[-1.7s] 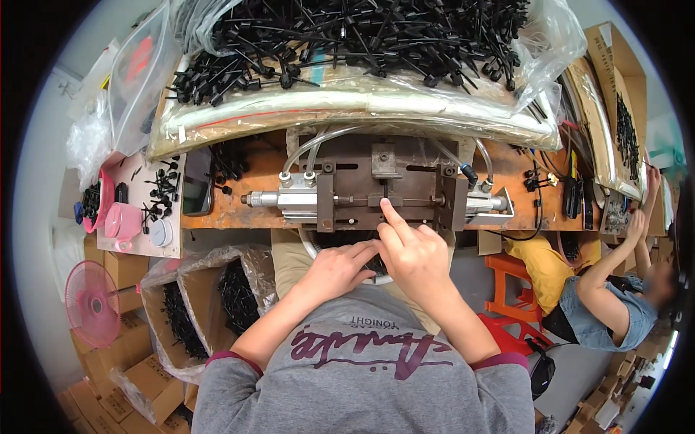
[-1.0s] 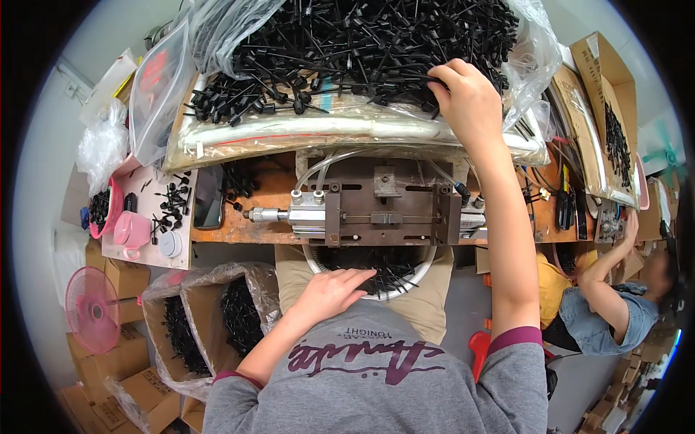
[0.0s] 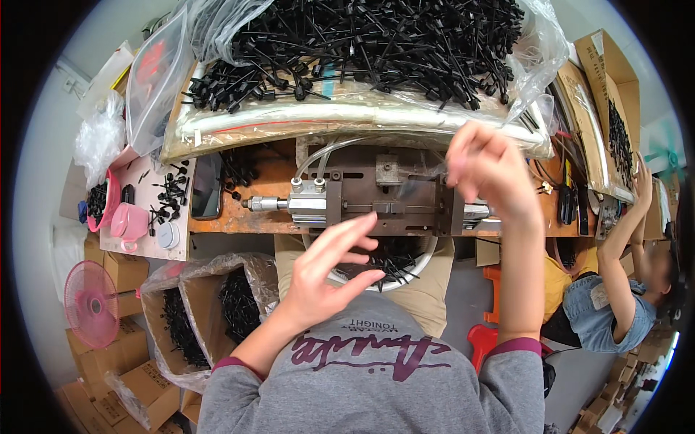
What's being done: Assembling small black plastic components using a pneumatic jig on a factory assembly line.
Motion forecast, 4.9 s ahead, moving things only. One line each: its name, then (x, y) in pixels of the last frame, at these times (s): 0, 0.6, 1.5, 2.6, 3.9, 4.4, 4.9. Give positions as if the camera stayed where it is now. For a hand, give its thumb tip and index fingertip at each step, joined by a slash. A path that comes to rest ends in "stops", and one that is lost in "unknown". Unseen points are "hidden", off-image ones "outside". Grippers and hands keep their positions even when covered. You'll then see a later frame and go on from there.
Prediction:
black plastic stem: (418, 180) (410, 254) (394, 281) hidden hidden hidden hidden
black plastic stem: hidden hidden hidden hidden (469, 68) (406, 208) (389, 203)
left hand: (375, 272)/(377, 221) (390, 298)/(402, 278) (378, 295)/(390, 282) (381, 261)/(401, 246) (373, 271)/(383, 241) (385, 252)/(398, 236) (385, 246)/(389, 233)
right hand: (455, 161)/(453, 158) (430, 211)/(413, 219) (437, 160)/(425, 158) (409, 231)/(404, 225) (466, 58)/(470, 64) (407, 212)/(405, 206) (413, 261)/(413, 251)

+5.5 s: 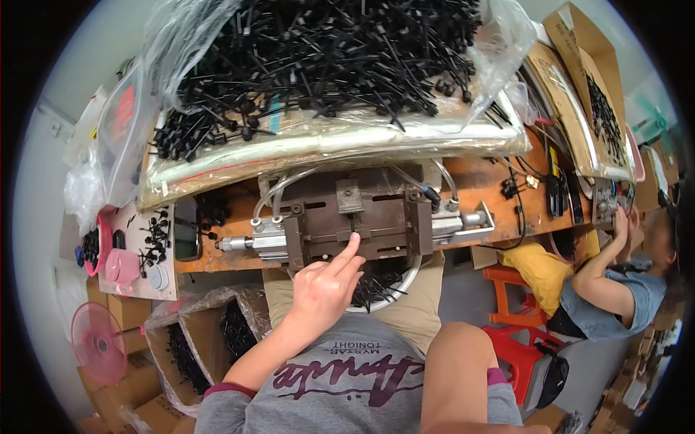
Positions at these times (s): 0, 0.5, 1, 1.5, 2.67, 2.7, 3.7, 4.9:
white round basket of black parts: (369, 284) (369, 284) (348, 279) (345, 273) (349, 274) (348, 274) (346, 289) (346, 289)
left hand: (357, 277)/(358, 264) (371, 330)/(377, 316) (338, 322)/(337, 308) (340, 310)/(337, 297) (365, 320)/(360, 321) (366, 320)/(361, 321) (356, 336)/(357, 324) (353, 272)/(345, 241)
right hand: outside (382, 423)/(407, 429) (380, 308)/(374, 300) (380, 296)/(366, 278) (357, 277)/(353, 241) (357, 275)/(353, 239) (385, 309)/(385, 297) (405, 140)/(407, 137)

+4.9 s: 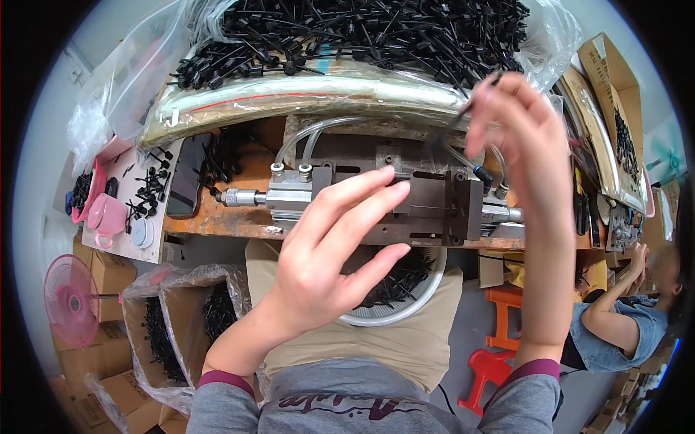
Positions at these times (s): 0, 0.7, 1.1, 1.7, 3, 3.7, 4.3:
black plastic stem: (462, 114) (423, 269) (406, 284) (404, 278) (394, 205) (395, 198) hidden
black plastic stem: hidden hidden hidden hidden hidden (503, 102) (393, 272)
left hand: (395, 243)/(403, 192) (398, 310)/(409, 286) (387, 333)/(390, 298) (387, 322)/(393, 300) (387, 262)/(391, 247) (391, 259)/(395, 241) (399, 265)/(411, 252)
right hand: (482, 91)/(478, 94) (442, 224)/(429, 231) (438, 240)/(413, 238) (431, 236)/(407, 238) (471, 78)/(477, 60) (516, 135)/(514, 118) (391, 320)/(392, 300)

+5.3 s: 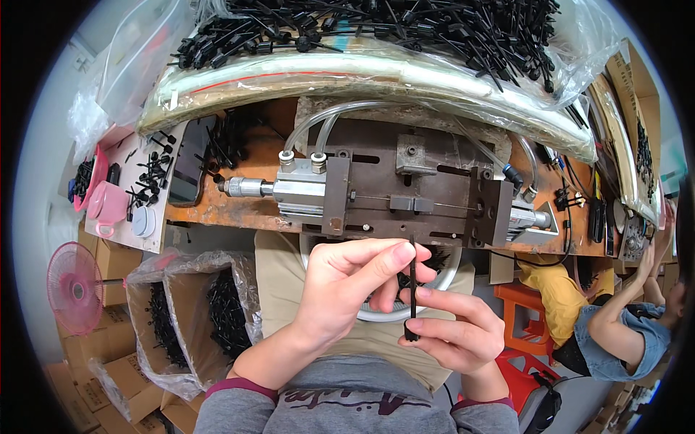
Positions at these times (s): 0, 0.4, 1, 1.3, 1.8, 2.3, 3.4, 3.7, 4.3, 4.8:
black plastic stem: (413, 293) (413, 206) (413, 201) (413, 202) (413, 199) hidden hidden hidden hidden hidden
bunch of black plastic stems: hidden hidden hidden hidden hidden hidden (575, 18) (529, 145) (544, 226) (504, 266)
left hand: (400, 250)/(418, 255) (392, 283)/(400, 265) (391, 295)/(402, 279) (396, 296)/(407, 281) (395, 297)/(405, 284) (384, 305)/(393, 296) (385, 309)/(397, 300) (388, 247)/(367, 177) (401, 278)/(406, 253) (401, 261)/(407, 242)
right hand: (401, 341)/(410, 321) (414, 269)/(414, 247) (418, 265)/(414, 240) (419, 268)/(415, 240) (414, 266)/(412, 242) (479, 55)/(500, 20) (562, 13)/(554, 11) (530, 138)/(513, 131) (521, 229)/(536, 211) (482, 261)/(489, 244)

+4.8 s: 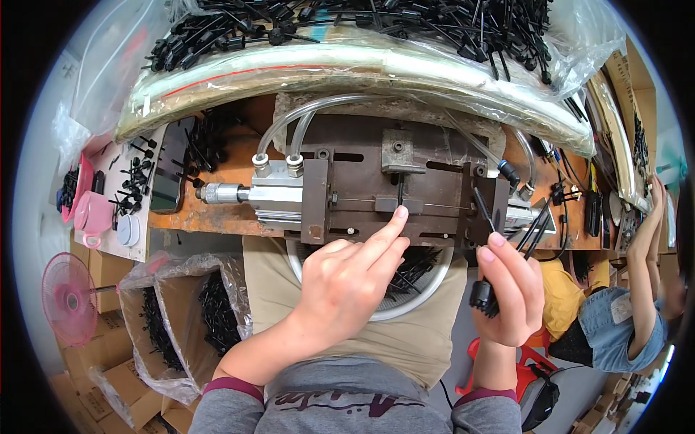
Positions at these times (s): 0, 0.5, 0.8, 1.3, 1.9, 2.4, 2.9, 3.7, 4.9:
bunch of black plastic stems: (500, 271) (465, 266) (498, 266) (497, 266) (468, 276) (489, 296) (469, 312) (457, 282) hidden
black plastic stem: (401, 199) (399, 217) hidden hidden hidden hidden hidden hidden hidden
black plastic stem: hidden (422, 271) (400, 205) (402, 198) hidden hidden hidden hidden hidden
black plastic stem: hidden hidden hidden hidden (437, 265) (402, 198) (398, 214) hidden hidden
black plastic stem: hidden hidden hidden hidden hidden hidden (450, 285) (401, 201) hidden
left hand: (390, 264)/(396, 245) (411, 313)/(422, 281) (388, 273)/(398, 250) (394, 266)/(401, 241) (396, 308)/(416, 291) (384, 266)/(394, 246) (426, 326)/(435, 285) (389, 263)/(397, 243) (271, 283)/(265, 286)
right hand: (476, 265)/(484, 249) (442, 271)/(440, 258) (478, 253)/(495, 243) (488, 271)/(500, 253) (461, 286)/(469, 249) (474, 286)/(503, 284) (438, 307)/(446, 290) (417, 304)/(446, 284) (407, 259)/(410, 246)

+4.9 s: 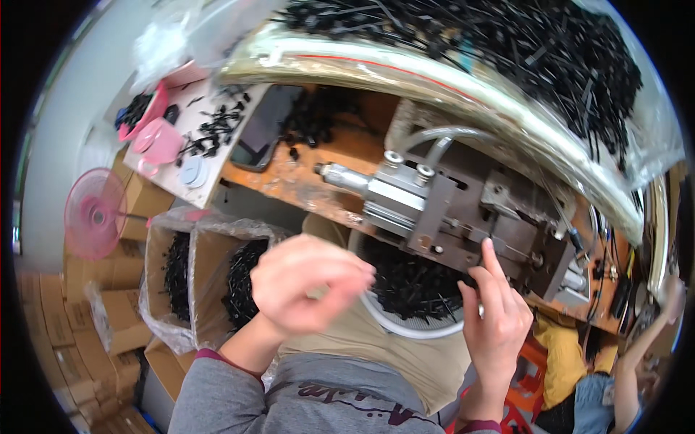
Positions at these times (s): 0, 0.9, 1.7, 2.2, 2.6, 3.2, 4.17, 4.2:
pink mug with steel interior: (162, 144) (172, 141) (144, 180) (219, 268) (259, 274) (278, 280) (306, 269) (307, 270)
round pink mug lid: (149, 135) (159, 130) (127, 170) (192, 254) (234, 281) (246, 275) (278, 235) (277, 236)
left hand: (363, 276)/(357, 276) (149, 155)/(159, 163) (112, 202)/(122, 212) (154, 275)/(175, 285) (196, 286)/(213, 303) (218, 282)/(230, 299) (236, 277)/(250, 296) (237, 277)/(251, 295)
right hand: (471, 289)/(480, 278) (400, 329)/(403, 312) (368, 337)/(361, 307) (232, 332)/(206, 263) (232, 329)/(190, 239) (257, 295)/(240, 280) (290, 267)/(244, 255) (287, 272)/(242, 260)

